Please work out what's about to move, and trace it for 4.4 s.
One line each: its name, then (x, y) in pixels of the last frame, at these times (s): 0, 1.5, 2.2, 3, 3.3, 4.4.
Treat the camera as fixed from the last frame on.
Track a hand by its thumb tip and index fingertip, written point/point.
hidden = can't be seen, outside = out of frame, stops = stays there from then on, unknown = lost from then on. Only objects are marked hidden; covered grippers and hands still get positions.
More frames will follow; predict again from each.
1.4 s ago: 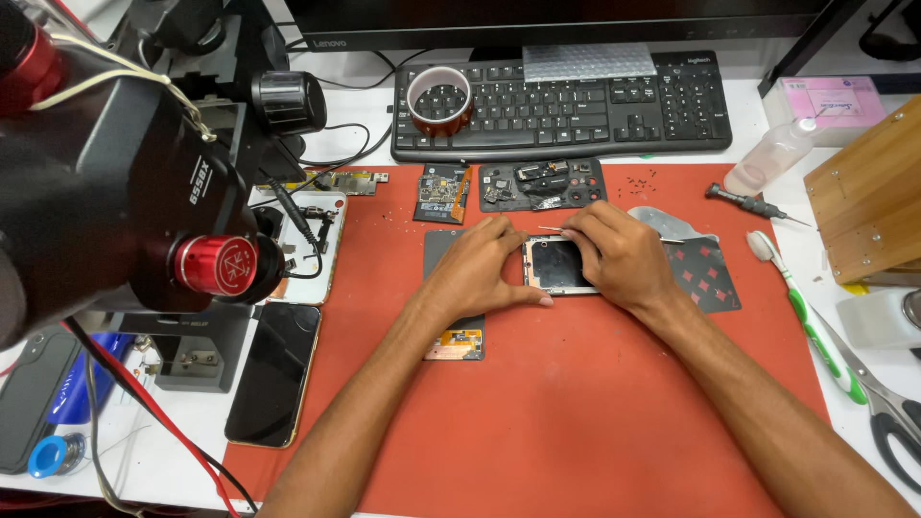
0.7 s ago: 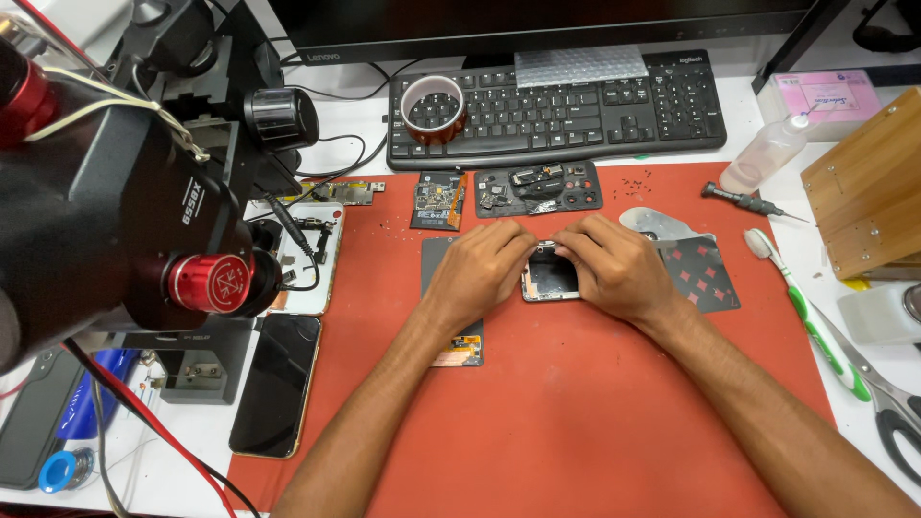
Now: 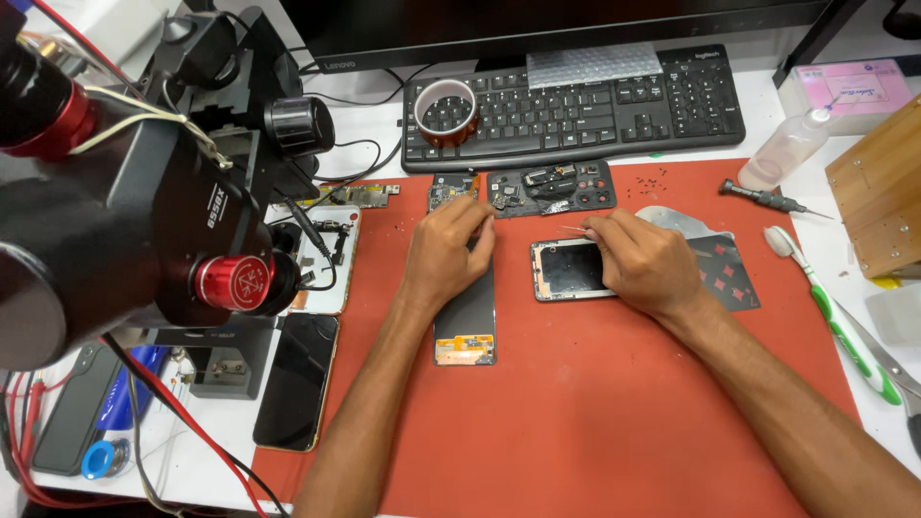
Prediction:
thin metal scraping tool: (633, 240) (630, 242) (613, 242) (611, 242) (605, 240) (613, 241)
left hand: (490, 221)/(495, 216) (513, 259)/(502, 235) (554, 312)/(538, 246) stops
right hand: (595, 228)/(587, 227) (583, 235)/(586, 234) (581, 237)/(582, 249) (579, 234)/(584, 248) (569, 236)/(573, 252) (576, 237)/(583, 247)

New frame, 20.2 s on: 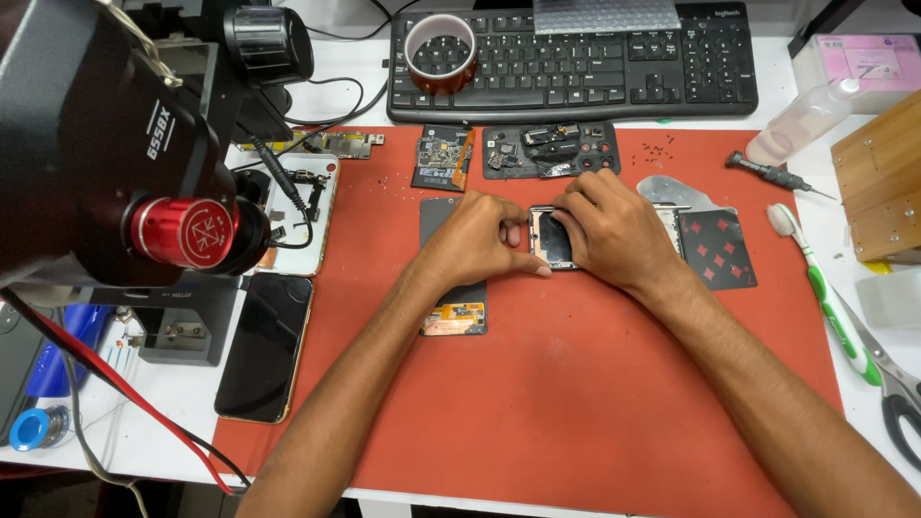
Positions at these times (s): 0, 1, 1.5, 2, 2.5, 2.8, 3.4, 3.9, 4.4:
thin metal scraping tool: (612, 207) (610, 211) (619, 219) (625, 225) (629, 219) (629, 217) (621, 207) (613, 205) (613, 212)
left hand: (538, 275)/(527, 223) (540, 275)/(529, 224) (530, 220)/(541, 210) (498, 204)/(507, 205) (470, 193)/(470, 193) (418, 165)/(407, 183) (391, 168)/(394, 168) (532, 275)/(527, 214) (531, 278)/(531, 215)
right hand: (561, 206)/(563, 208) (559, 204)/(563, 210) (558, 207)/(557, 208) (577, 213)/(575, 221) (584, 205)/(581, 210) (582, 202)/(581, 210) (577, 200)/(575, 193) (559, 207)/(562, 209) (562, 211)/(565, 217)

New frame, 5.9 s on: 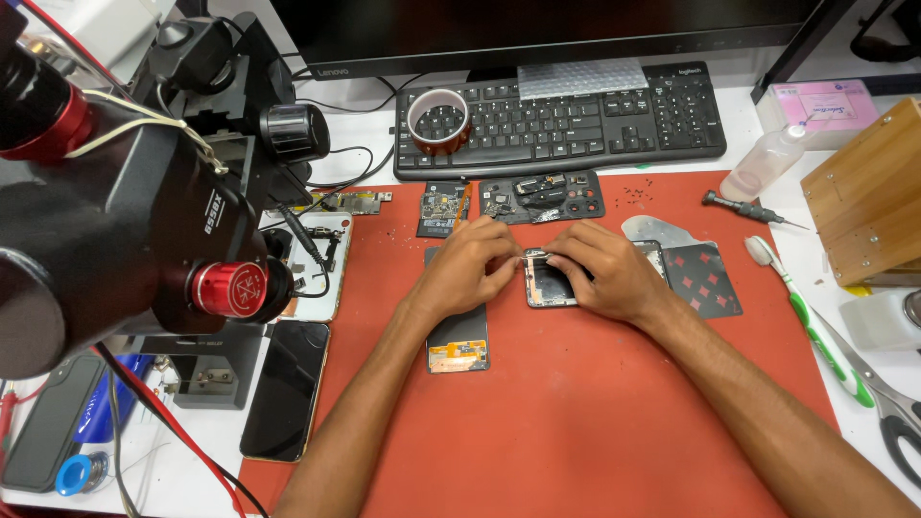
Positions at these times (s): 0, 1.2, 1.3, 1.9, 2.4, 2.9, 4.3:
left hand: (516, 263)/(521, 263) (405, 233)/(407, 228) (402, 230)/(402, 228) (403, 231)/(398, 232) (541, 319)/(524, 246) (540, 323)/(528, 251) (538, 322)/(528, 253)

